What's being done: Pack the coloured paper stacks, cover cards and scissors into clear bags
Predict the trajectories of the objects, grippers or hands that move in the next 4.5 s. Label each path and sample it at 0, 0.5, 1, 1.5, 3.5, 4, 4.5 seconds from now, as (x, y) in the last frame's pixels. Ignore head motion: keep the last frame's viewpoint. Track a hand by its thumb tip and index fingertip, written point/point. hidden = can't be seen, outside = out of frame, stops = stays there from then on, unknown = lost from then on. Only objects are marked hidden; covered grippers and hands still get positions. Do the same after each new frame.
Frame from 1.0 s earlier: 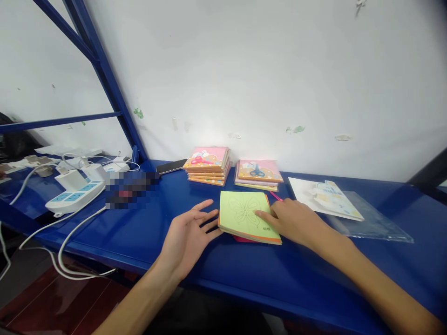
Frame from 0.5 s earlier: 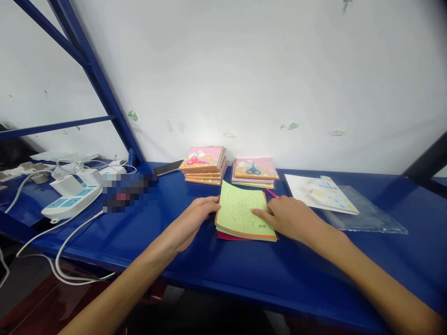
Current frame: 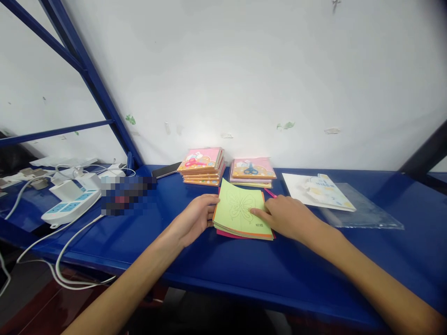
coloured paper stack with green butterfly sheet: (242, 210) (231, 197) (228, 206) (229, 206) (217, 204) (218, 215) (195, 205)
printed folded cover card: (317, 192) (317, 192) (317, 192) (317, 192) hidden hidden (280, 195)
left hand: (222, 199)/(227, 198) (216, 209)/(212, 191) (221, 209)/(211, 187) (222, 208)/(217, 193) (215, 207)/(213, 193) (211, 215)/(216, 205) (189, 206)/(191, 189)
right hand: (253, 208)/(272, 223) (245, 194)/(239, 185) (233, 206)/(234, 188) (268, 171)/(241, 183) unknown

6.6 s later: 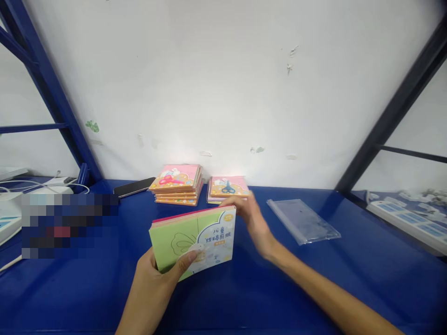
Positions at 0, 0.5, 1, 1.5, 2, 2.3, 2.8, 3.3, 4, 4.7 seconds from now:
coloured paper stack with green butterfly sheet: (196, 242) (194, 243) (187, 240) (208, 235) (179, 236) (224, 256) (196, 249) (179, 243) (190, 252) (189, 253)
printed folded cover card: (214, 242) (214, 241) (212, 239) (226, 231) (203, 226) (245, 255) (213, 247) (197, 238) (207, 252) (205, 253)
clear plastic bag: (302, 221) (302, 219) (301, 202) (269, 225) (257, 221) (267, 226) (258, 233) (255, 233) (268, 237) (263, 242)
left hand: (199, 248)/(192, 240) (198, 248)/(192, 239) (198, 247)/(182, 221) (215, 232)/(204, 223) (188, 235)/(172, 221) (223, 255)/(214, 242) (199, 245)/(191, 234) (184, 239)/(170, 222) (190, 246)/(187, 231) (188, 252)/(184, 238)
right hand: (250, 191)/(224, 209) (290, 199)/(307, 207) (300, 169)/(302, 185) (266, 187)/(267, 201) (266, 186)/(270, 198) (258, 190)/(254, 196) (258, 192)/(252, 204) (261, 193)/(260, 203) (262, 193)/(254, 205) (253, 202)/(248, 211)

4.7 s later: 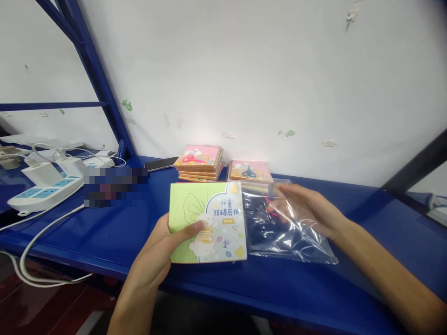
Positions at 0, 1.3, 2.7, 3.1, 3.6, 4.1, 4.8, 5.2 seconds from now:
printed folded cover card: (223, 225) (217, 217) (225, 225) (227, 228) (223, 225) (222, 222) (225, 218) (225, 219)
clear plastic bag: (284, 224) (272, 219) (273, 213) (276, 216) (276, 217) (275, 217) (272, 208) (275, 208)
left hand: (207, 221)/(204, 210) (204, 212)/(196, 201) (208, 219)/(202, 204) (211, 220)/(205, 205) (208, 216)/(198, 202) (208, 215)/(195, 198) (208, 223)/(199, 202) (214, 228)/(208, 202)
right hand: (277, 185)/(270, 193) (274, 181)/(267, 192) (285, 173)/(272, 178) (284, 173)/(271, 179) (281, 175)/(268, 183) (277, 177)/(265, 185) (280, 183)/(270, 190) (279, 190)/(274, 197)

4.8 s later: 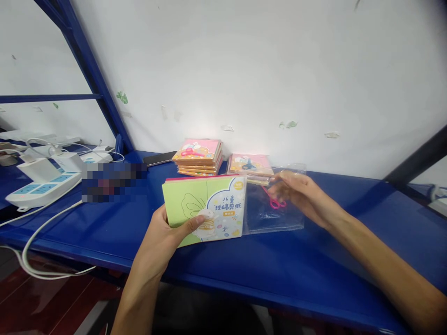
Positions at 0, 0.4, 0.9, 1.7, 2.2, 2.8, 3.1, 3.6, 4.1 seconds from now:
coloured paper stack with green butterfly sheet: (206, 210) (206, 212) (200, 206) (200, 201) (201, 201) (201, 199) (209, 206) (210, 209) (214, 211)
printed folded cover card: (224, 211) (225, 212) (222, 205) (222, 200) (224, 199) (223, 196) (228, 204) (229, 207) (233, 210)
left hand: (207, 216)/(198, 195) (214, 222)/(207, 195) (209, 215)/(203, 191) (211, 210)/(197, 185) (213, 209)/(196, 184) (214, 209)/(200, 188) (218, 213)/(204, 189) (218, 215)/(208, 193) (219, 219)/(213, 199)

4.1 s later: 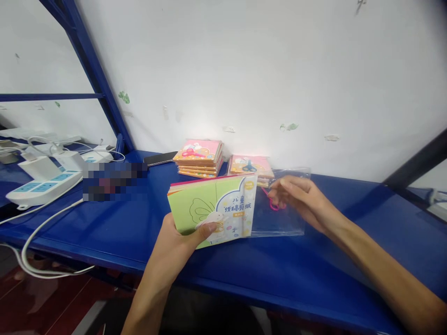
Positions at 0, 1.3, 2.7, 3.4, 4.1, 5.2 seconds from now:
coloured paper stack with green butterfly sheet: (214, 211) (233, 186) (215, 243) stops
printed folded cover card: (233, 211) (227, 203) (212, 256) stops
clear plastic bag: (277, 205) (231, 211) (218, 244) stops
pink scissors: (273, 200) hidden (220, 201) (223, 196) (217, 204) (214, 237)
left hand: (220, 220)/(214, 200) (216, 183)/(209, 167) (198, 220)/(206, 219) (199, 219)/(209, 208) (199, 217)/(213, 208) (191, 213)/(198, 197)
right hand: (281, 183)/(272, 190) (251, 194)/(239, 183) (220, 204)/(215, 198) (230, 194)/(224, 182) (223, 197)/(220, 188) (223, 198)/(221, 194)

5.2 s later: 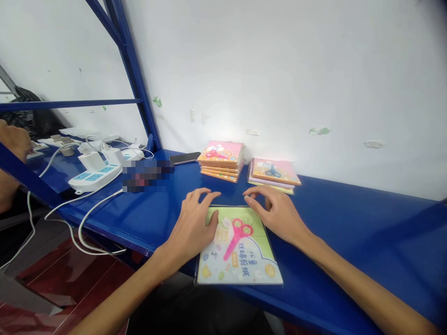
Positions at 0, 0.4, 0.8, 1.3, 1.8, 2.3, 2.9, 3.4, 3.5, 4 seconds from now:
left hand: (215, 211)/(221, 196) (210, 204)/(216, 208) (218, 209)/(221, 209) (217, 210)/(220, 212) (216, 210)/(219, 212) (216, 209)/(220, 211) (222, 219)/(237, 217) (221, 226)/(232, 223) (224, 229)/(236, 224) (228, 230)/(242, 222)
right hand: (247, 199)/(244, 195) (251, 201)/(249, 204) (254, 208)/(250, 210) (250, 209)/(249, 211) (248, 210)/(249, 210) (252, 212)/(249, 212) (247, 211)/(243, 216) (252, 209)/(247, 219) (252, 211)/(246, 220) (251, 209)/(249, 222)

